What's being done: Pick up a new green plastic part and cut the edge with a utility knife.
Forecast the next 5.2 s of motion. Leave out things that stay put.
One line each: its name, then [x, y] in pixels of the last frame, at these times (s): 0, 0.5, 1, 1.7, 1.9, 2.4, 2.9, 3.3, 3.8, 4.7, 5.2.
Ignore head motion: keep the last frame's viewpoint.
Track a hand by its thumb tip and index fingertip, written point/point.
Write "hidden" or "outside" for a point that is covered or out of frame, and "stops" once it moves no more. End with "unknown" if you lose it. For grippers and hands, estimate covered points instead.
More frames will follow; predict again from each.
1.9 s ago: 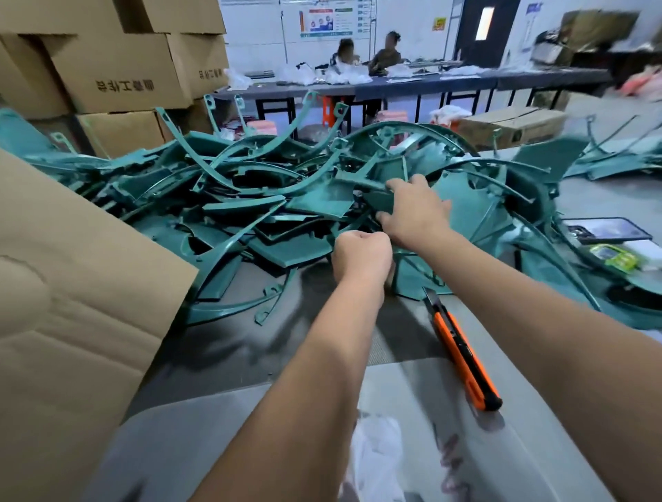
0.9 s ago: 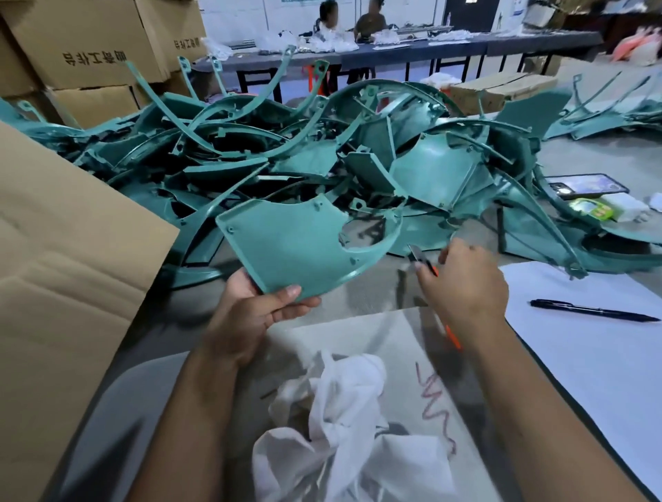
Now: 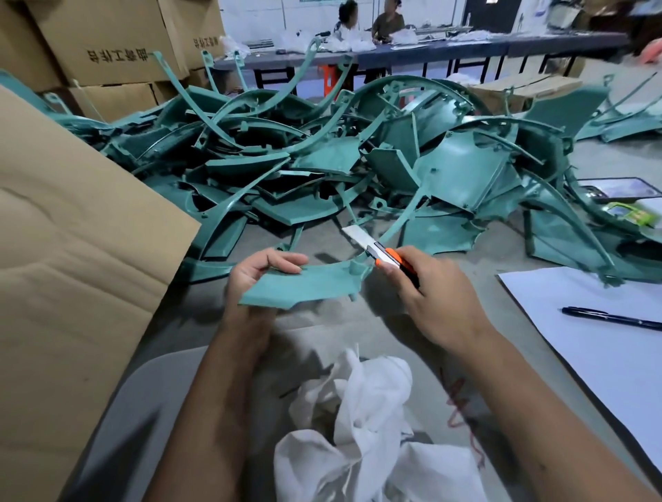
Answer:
green plastic part with curved arm: [310, 284] [296, 301] [303, 301] [299, 300] [296, 300] [308, 307] [314, 307] [314, 302] [311, 297] [302, 304] [302, 306]
orange and black utility knife: [398, 264] [420, 264] [373, 290] [394, 279] [402, 278] [431, 260] [424, 272] [383, 290] [401, 277] [381, 294] [378, 297]
left hand: [298, 280]/[297, 276] [275, 281]/[278, 283] [279, 283]/[284, 282] [270, 285]/[272, 283] [268, 286]/[271, 284] [283, 282]/[287, 284] [296, 283]/[300, 284] [289, 281]/[293, 285] [285, 280]/[290, 280] [280, 288]/[283, 283] [281, 289]/[286, 281]
right hand: [383, 263]/[387, 268] [406, 263]/[424, 266] [368, 289]/[358, 275] [393, 274]/[386, 275] [402, 274]/[395, 272] [433, 260]/[427, 246] [440, 284]/[426, 275] [380, 290]/[365, 286] [406, 276]/[397, 275] [371, 296]/[363, 286] [370, 300]/[357, 293]

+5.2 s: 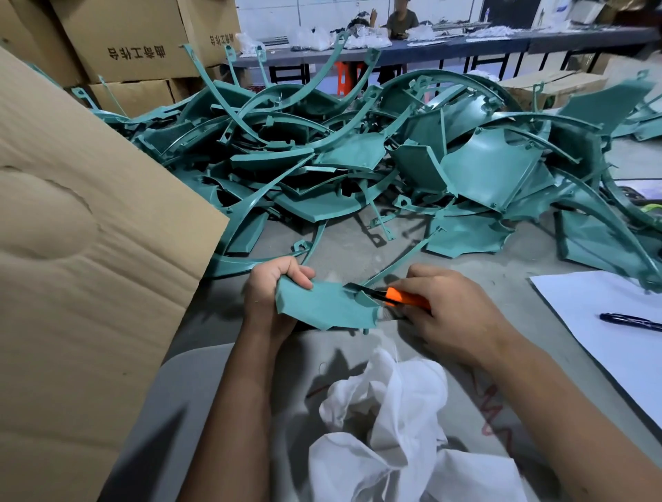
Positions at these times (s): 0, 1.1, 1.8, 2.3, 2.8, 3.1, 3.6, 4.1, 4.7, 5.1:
green plastic part with curved arm: [327, 304] [322, 300] [320, 300] [318, 300] [314, 301] [305, 292] [301, 295] [292, 290] [299, 281] [302, 283]
orange and black utility knife: [408, 298] [416, 295] [426, 285] [413, 286] [414, 293] [420, 265] [414, 280] [422, 283] [400, 274] [403, 272]
left hand: [306, 287]/[311, 279] [302, 288]/[306, 283] [300, 288]/[302, 280] [298, 289]/[299, 279] [296, 290]/[298, 284] [321, 271]/[301, 281] [300, 270]/[297, 281] [298, 265]/[290, 279] [274, 270]/[280, 261] [277, 272]/[280, 264]
right hand: [397, 300]/[383, 292] [405, 298]/[388, 294] [417, 292]/[398, 283] [410, 291]/[390, 281] [409, 296]/[390, 288] [413, 260]/[398, 250] [394, 278]/[395, 277] [405, 278]/[403, 276] [397, 269]/[383, 251] [396, 268]/[383, 254]

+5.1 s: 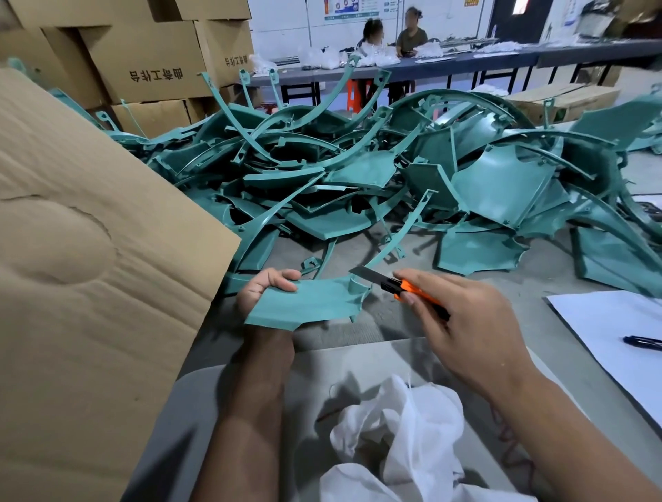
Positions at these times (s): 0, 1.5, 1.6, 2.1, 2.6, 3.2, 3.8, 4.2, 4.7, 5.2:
green plastic part with curved arm: [312, 301] [312, 297] [314, 292] [343, 294] [373, 274] [329, 249] [363, 272] [382, 265] [354, 245] [413, 261]
orange and black utility knife: [416, 293] [413, 301] [415, 300] [434, 278] [450, 270] [479, 252] [428, 282] [456, 265] [506, 250] [500, 270]
left hand: [288, 290]/[291, 283] [289, 291]/[290, 292] [295, 285]/[290, 289] [336, 290]/[339, 287] [375, 282]/[370, 260] [332, 262]/[328, 252] [353, 278]/[368, 247] [375, 275]/[388, 252] [357, 265]/[352, 250] [374, 271]/[371, 250]
right hand: [408, 288]/[395, 273] [407, 296]/[392, 281] [409, 292]/[393, 280] [417, 277]/[422, 239] [431, 271]/[427, 260] [470, 251]/[465, 253] [413, 278]/[433, 307] [445, 259]/[457, 292] [498, 240]/[501, 283] [456, 255]/[488, 281]

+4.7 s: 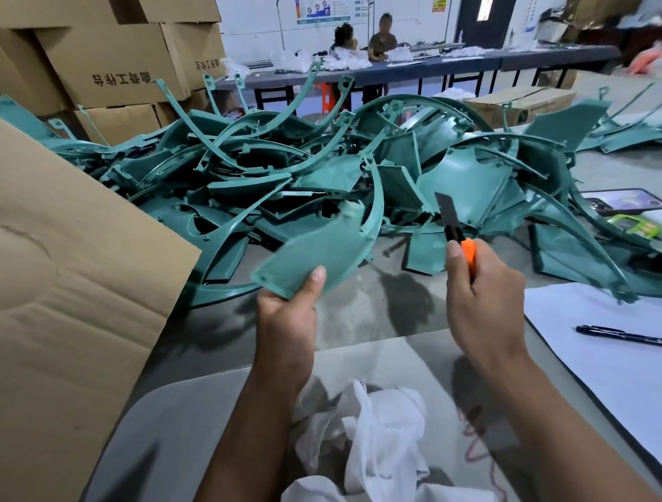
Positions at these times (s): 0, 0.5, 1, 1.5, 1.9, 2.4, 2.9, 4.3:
green plastic part with curved arm: [319, 252] [376, 265] [328, 233] [319, 224] [318, 225] [330, 239] [328, 243] [304, 224]
orange and black utility knife: [463, 250] [458, 270] [442, 263] [392, 316] [387, 318] [382, 323] [434, 275] [438, 271]
left hand: [322, 271]/[316, 256] [338, 276]/[337, 255] [314, 264]/[319, 242] [290, 245]/[299, 229] [285, 242]/[298, 236] [294, 250]/[309, 245] [293, 254]/[310, 246] [282, 257]/[288, 255]
right hand: [455, 241]/[460, 282] [417, 257]/[448, 281] [426, 251]/[429, 276] [365, 313]/[394, 335] [360, 312]/[386, 329] [354, 316]/[384, 333] [415, 262]/[434, 293] [416, 258]/[429, 289]

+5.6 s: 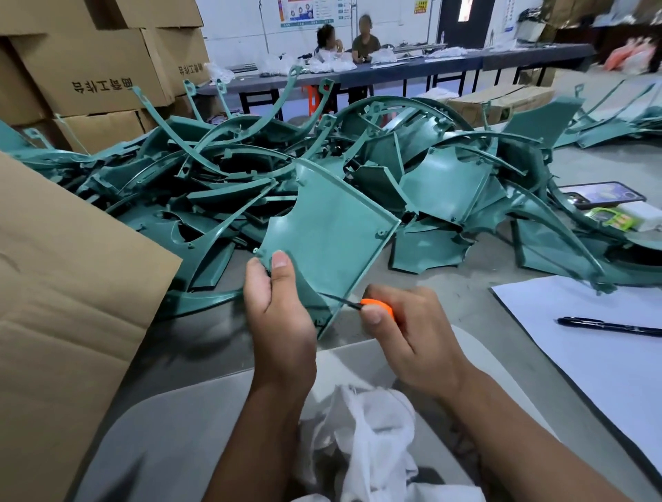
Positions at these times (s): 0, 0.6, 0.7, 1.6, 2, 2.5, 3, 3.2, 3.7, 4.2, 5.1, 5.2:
green plastic part with curved arm: [331, 238] [310, 248] [310, 245] [323, 309] [326, 325] [313, 335] [314, 312] [314, 313] [314, 306] [314, 298] [311, 283] [311, 284]
orange and black utility knife: [376, 309] [409, 271] [406, 281] [405, 290] [421, 277] [452, 263] [425, 256] [418, 252] [403, 259] [390, 270] stops
left hand: [278, 253]/[295, 261] [261, 257]/[273, 273] [259, 252]/[271, 273] [283, 273]/[304, 273] [287, 283]/[308, 282] [270, 286]/[301, 290] [273, 278]/[292, 281] [274, 277]/[293, 272] [271, 274]/[288, 274] [274, 273]/[292, 273] [276, 274]/[300, 282] [277, 274]/[302, 282]
right hand: [363, 291]/[383, 327] [423, 250]/[422, 302] [418, 254]/[415, 306] [407, 254]/[426, 311] [426, 242]/[440, 304] [462, 223]/[464, 285] [424, 244]/[420, 270] [414, 250]/[413, 272] [399, 258]/[401, 277] [381, 269]/[381, 282] [397, 261]/[391, 292] [392, 266]/[389, 292]

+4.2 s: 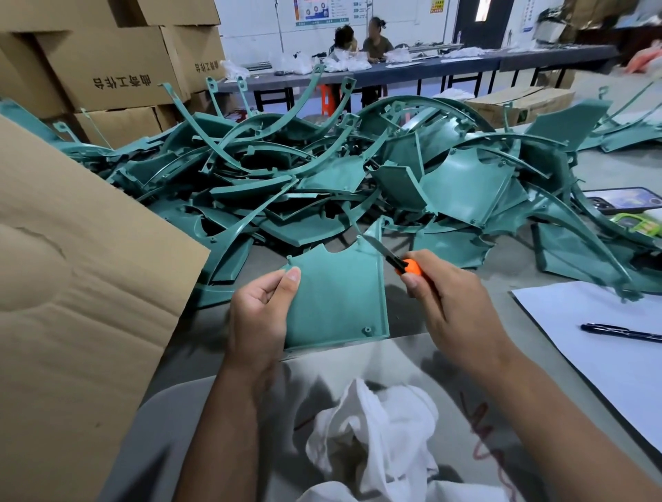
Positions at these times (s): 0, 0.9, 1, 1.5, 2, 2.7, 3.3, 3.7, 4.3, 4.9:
green plastic part with curved arm: [335, 295] [332, 281] [332, 281] [342, 292] [355, 298] [345, 289] [347, 292] [355, 298] [342, 290] [342, 291]
orange and black utility knife: [412, 269] [412, 270] [411, 273] [417, 271] [441, 254] [420, 273] [420, 278] [433, 264] [422, 275] [423, 272]
left hand: [295, 269]/[314, 269] [297, 270]/[321, 279] [298, 270]/[323, 278] [316, 271]/[339, 280] [326, 276]/[346, 281] [323, 274]/[340, 298] [318, 271]/[342, 282] [325, 276]/[346, 284] [313, 272]/[334, 285] [312, 272]/[334, 280]
right hand: [404, 268]/[402, 281] [423, 261]/[413, 292] [418, 265]/[411, 291] [418, 264]/[416, 284] [438, 249]/[441, 272] [422, 264]/[414, 281] [427, 265]/[419, 288] [430, 260]/[434, 278] [427, 265]/[424, 288] [425, 265]/[426, 290]

